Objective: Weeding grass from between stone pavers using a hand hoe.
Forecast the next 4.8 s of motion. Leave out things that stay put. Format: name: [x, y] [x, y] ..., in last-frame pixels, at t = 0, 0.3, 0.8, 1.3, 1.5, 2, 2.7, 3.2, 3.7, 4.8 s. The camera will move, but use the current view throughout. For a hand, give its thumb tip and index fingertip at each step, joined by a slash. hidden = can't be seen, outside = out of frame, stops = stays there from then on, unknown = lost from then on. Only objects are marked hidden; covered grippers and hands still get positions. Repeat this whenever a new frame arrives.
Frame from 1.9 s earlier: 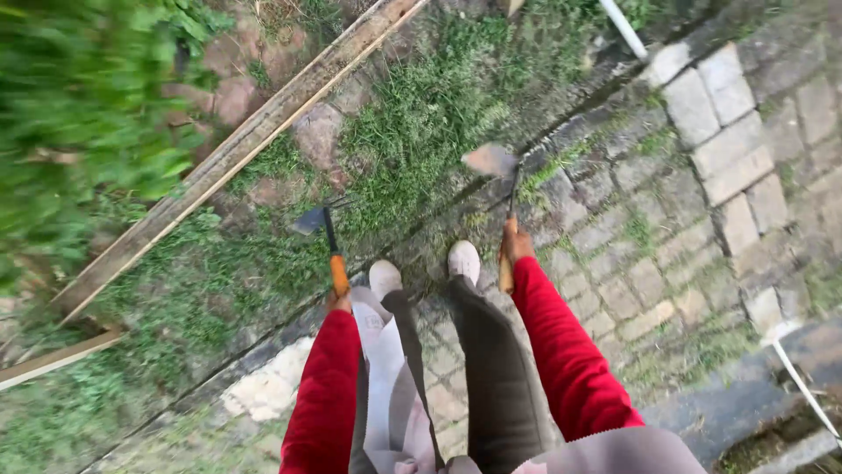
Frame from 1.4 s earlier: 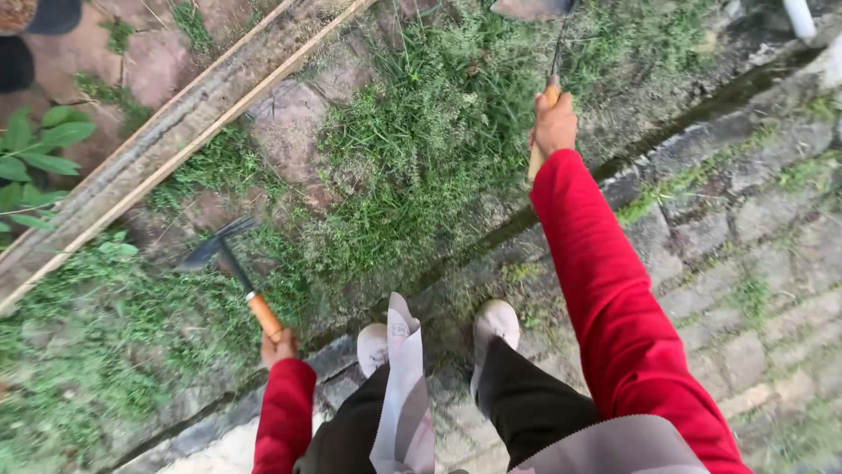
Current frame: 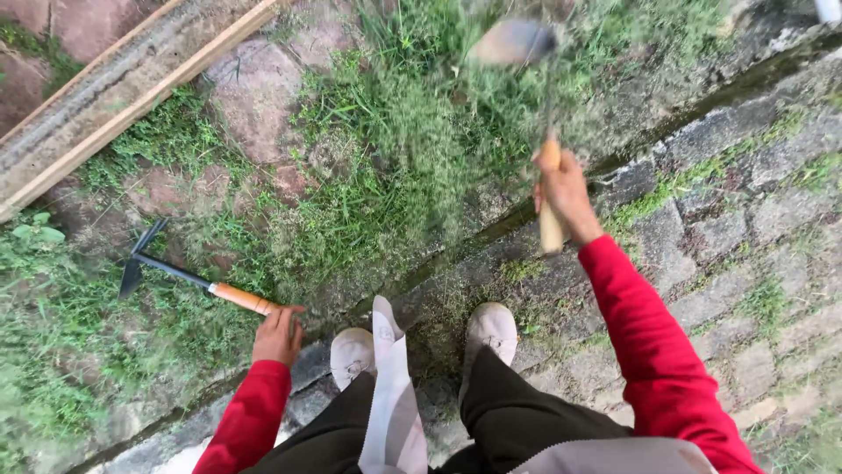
curved hand hoe with pale wooden handle: [550, 116] [532, 80] [555, 77] [582, 75] [570, 73] [558, 116] [617, 211] [586, 152] [573, 26] [580, 13]
left hand: [298, 323]/[300, 310] [272, 327]/[269, 315] [272, 333]/[273, 321] [266, 332]/[269, 323] [266, 330]/[268, 321] [280, 321]/[274, 305] [278, 296]/[263, 287] [224, 275]/[212, 266] [211, 275]/[210, 255] [238, 236]/[231, 221]
right hand: [537, 155]/[538, 157] [525, 108]/[531, 109] [538, 121]/[548, 111] [562, 123]/[575, 111] [563, 125]/[579, 109] [539, 161]/[552, 149] [600, 256]/[601, 257] [569, 182]/[572, 191] [550, 38]/[540, 51] [560, 41]/[557, 52]

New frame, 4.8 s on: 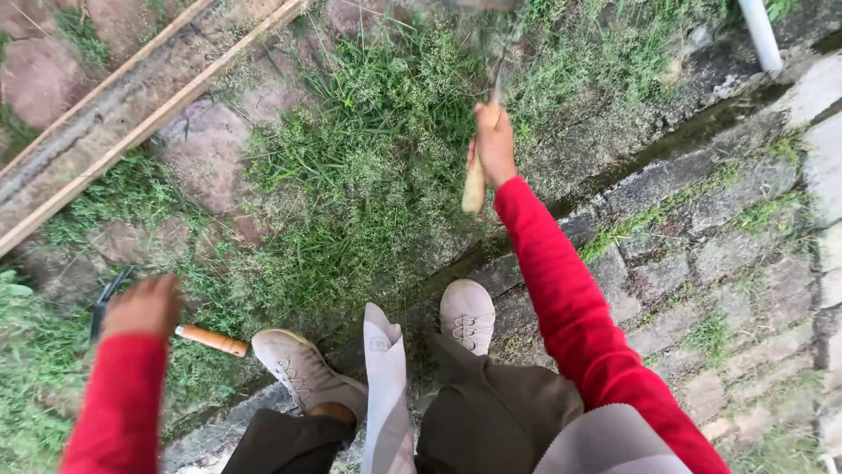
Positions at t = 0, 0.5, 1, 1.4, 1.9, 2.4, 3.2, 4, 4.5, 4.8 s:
curved hand hoe with pale wooden handle: [497, 84] [499, 32] [499, 118] [511, 52] [531, 50] [501, 30] [511, 16] [497, 15] [503, 37] [525, 108]
left hand: [178, 294]/[172, 279] [361, 227]/[361, 213] [375, 231]/[378, 220] [422, 251]/[422, 245] [407, 256]/[405, 252] stops
right hand: [479, 111]/[480, 118] [488, 58]/[487, 79] [492, 145]/[496, 153] [498, 76]/[506, 82] [529, 94]/[540, 101] [500, 59]/[517, 63] [511, 53]/[518, 62] [492, 46]/[507, 59] [495, 56]/[498, 79] [524, 135]/[532, 155]

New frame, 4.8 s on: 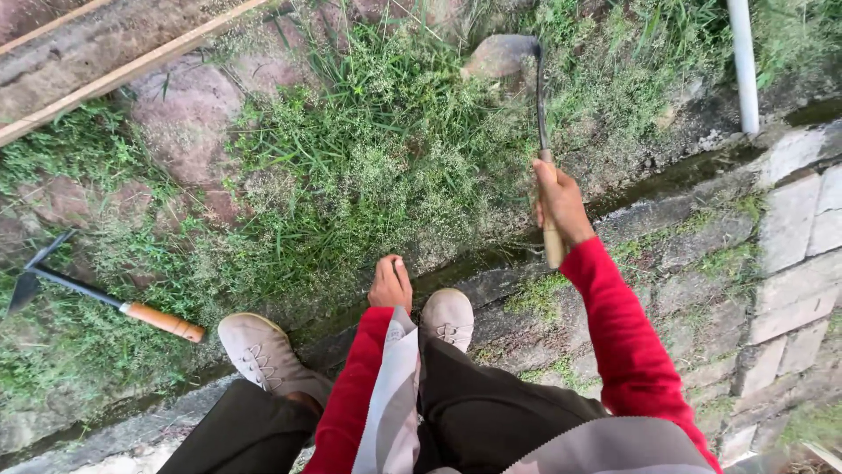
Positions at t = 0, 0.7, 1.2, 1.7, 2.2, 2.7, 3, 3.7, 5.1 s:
curved hand hoe with pale wooden handle: [542, 137] [568, 60] [594, 135] [519, 82] [536, 171] [542, 126] [516, 167] [462, 112] [630, 226]
left hand: [398, 262]/[396, 258] [396, 263]/[394, 260] [473, 155]/[453, 113] [421, 194]/[435, 176] [364, 159]/[360, 147] [339, 197]/[336, 184] [333, 202]/[331, 191] [340, 211]/[337, 200] [435, 132]/[437, 115]
right hand: [538, 164]/[540, 184] [549, 93]/[553, 104] [577, 163]/[577, 178] [509, 102]/[503, 122] [529, 204]/[529, 218] [531, 154]/[524, 165] [511, 198]/[520, 195] [459, 140]/[466, 142] [609, 256]/[607, 272]

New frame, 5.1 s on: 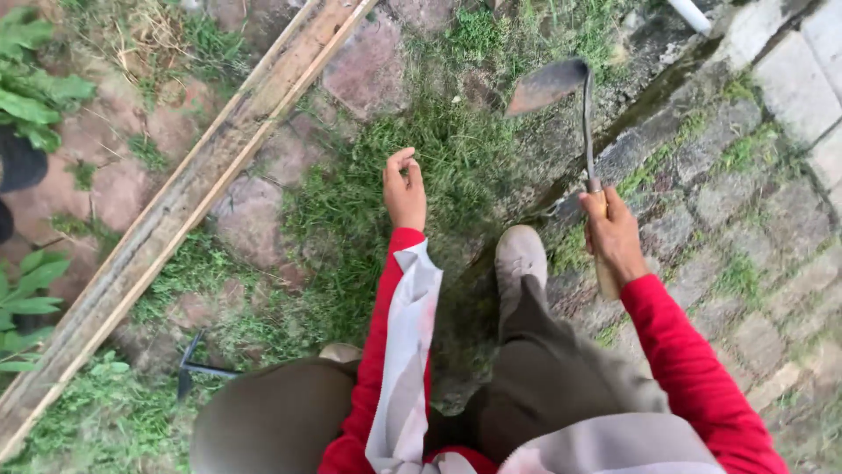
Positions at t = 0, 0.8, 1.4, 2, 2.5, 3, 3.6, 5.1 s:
curved hand hoe with pale wooden handle: [589, 165] [589, 131] [534, 81] [484, 52] [486, 51] [495, 60] [494, 56] [510, 72]
left hand: [412, 162]/[409, 150] [455, 19]/outside [423, 62]/[404, 63] [428, 66]/[425, 74] [443, 84]/[440, 81] [428, 77]/[414, 73] [444, 102]/[430, 94] [433, 120]/[427, 110]
right hand: [584, 194]/[592, 209] [589, 157]/[590, 165] [534, 107]/[541, 106] [489, 78]/[501, 76] [496, 75]/[506, 77] [502, 81]/[510, 84] [500, 73]/[511, 75] [511, 97]/[516, 100]

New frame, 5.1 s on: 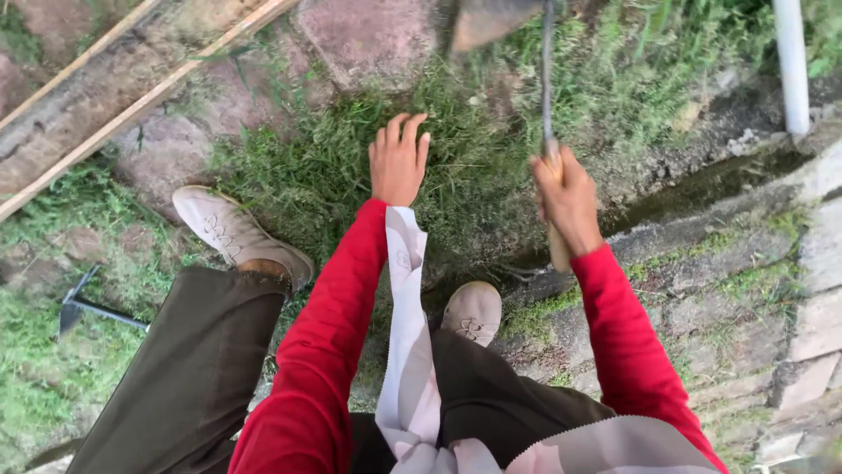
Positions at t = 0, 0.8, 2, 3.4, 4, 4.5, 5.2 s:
curved hand hoe with pale wooden handle: [547, 125] [565, 201] [507, 145] [493, 166] [489, 214] [492, 151] [522, 180]
left hand: [427, 139]/[424, 120] [454, 93]/[423, 87] [419, 108]/[409, 113] [346, 155]/[338, 141] [333, 150]/[351, 160] [338, 147]/[331, 138] [428, 111]/[392, 100]
right hand: [534, 161]/[539, 163] [544, 233]/[558, 241] [505, 169]/[504, 176] [500, 186]/[498, 197] [501, 250]/[494, 238] [492, 172]/[498, 176] [515, 208]/[514, 218]

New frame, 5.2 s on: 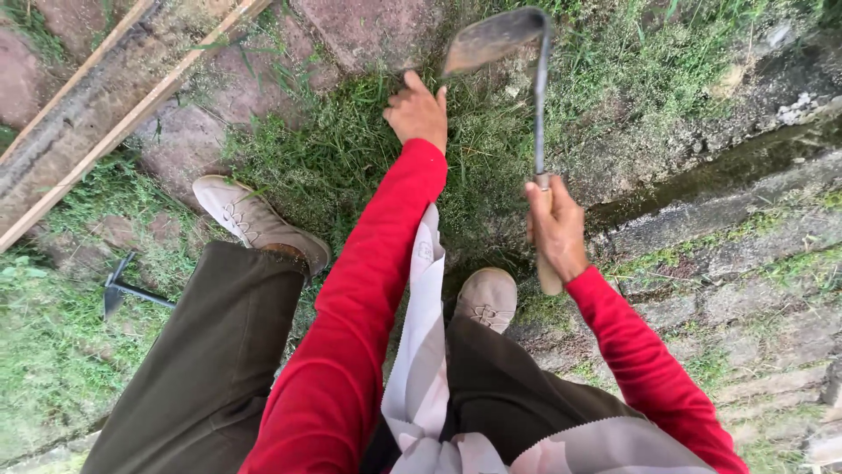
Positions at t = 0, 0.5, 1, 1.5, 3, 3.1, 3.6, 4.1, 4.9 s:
curved hand hoe with pale wooden handle: [539, 155] [506, 147] [507, 147] [499, 145] [539, 207] [553, 209] [642, 189] [625, 178] [576, 81]
left hand: [441, 86]/[403, 75] [433, 101]/[424, 107] [432, 102]/[426, 107] [425, 100]/[425, 103] [422, 169]/[408, 162] [404, 164]/[380, 144] [548, 7]/outside [518, 2]/outside [345, 112]/[339, 80]
right hand: [531, 186]/[531, 196] [505, 175]/[509, 178] [496, 178]/[498, 184] [494, 174]/[497, 181] [538, 233]/[543, 236] [549, 239]/[553, 246] [615, 214]/[617, 229] [597, 197]/[602, 208] [565, 111]/[578, 122]

